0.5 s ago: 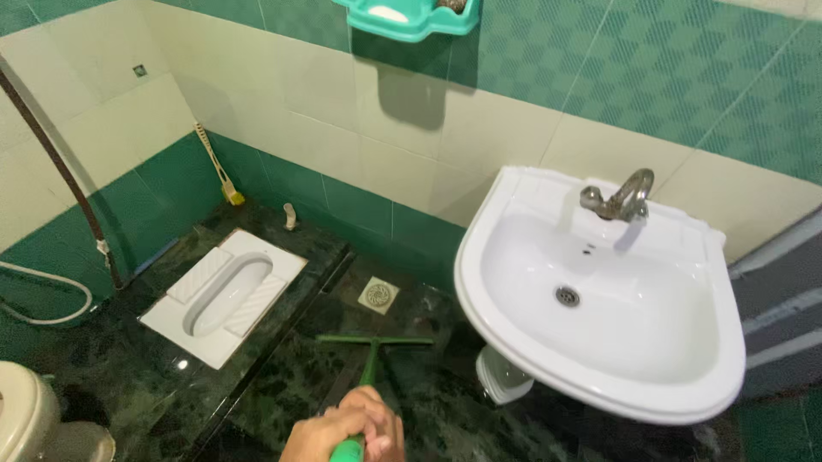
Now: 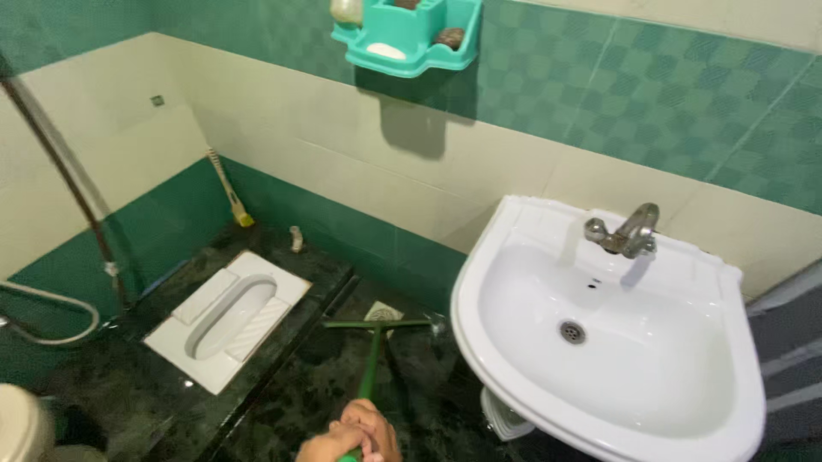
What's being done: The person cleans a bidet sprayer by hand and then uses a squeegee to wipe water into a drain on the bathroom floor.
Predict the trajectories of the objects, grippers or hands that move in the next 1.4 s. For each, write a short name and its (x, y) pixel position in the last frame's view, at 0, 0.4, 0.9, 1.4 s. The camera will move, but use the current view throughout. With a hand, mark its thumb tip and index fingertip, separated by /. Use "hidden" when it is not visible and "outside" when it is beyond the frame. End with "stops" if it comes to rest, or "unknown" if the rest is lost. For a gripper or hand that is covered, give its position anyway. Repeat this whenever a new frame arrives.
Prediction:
green floor squeegee: (375, 346) (382, 349) (381, 341) (360, 316)
left hand: (378, 445)/(367, 444) (387, 446)/(375, 444) (389, 409)/(381, 407) (368, 355)/(366, 357)
right hand: (339, 416)/(355, 432) (356, 418)/(370, 426) (359, 378)/(357, 395) (347, 350)/(349, 350)

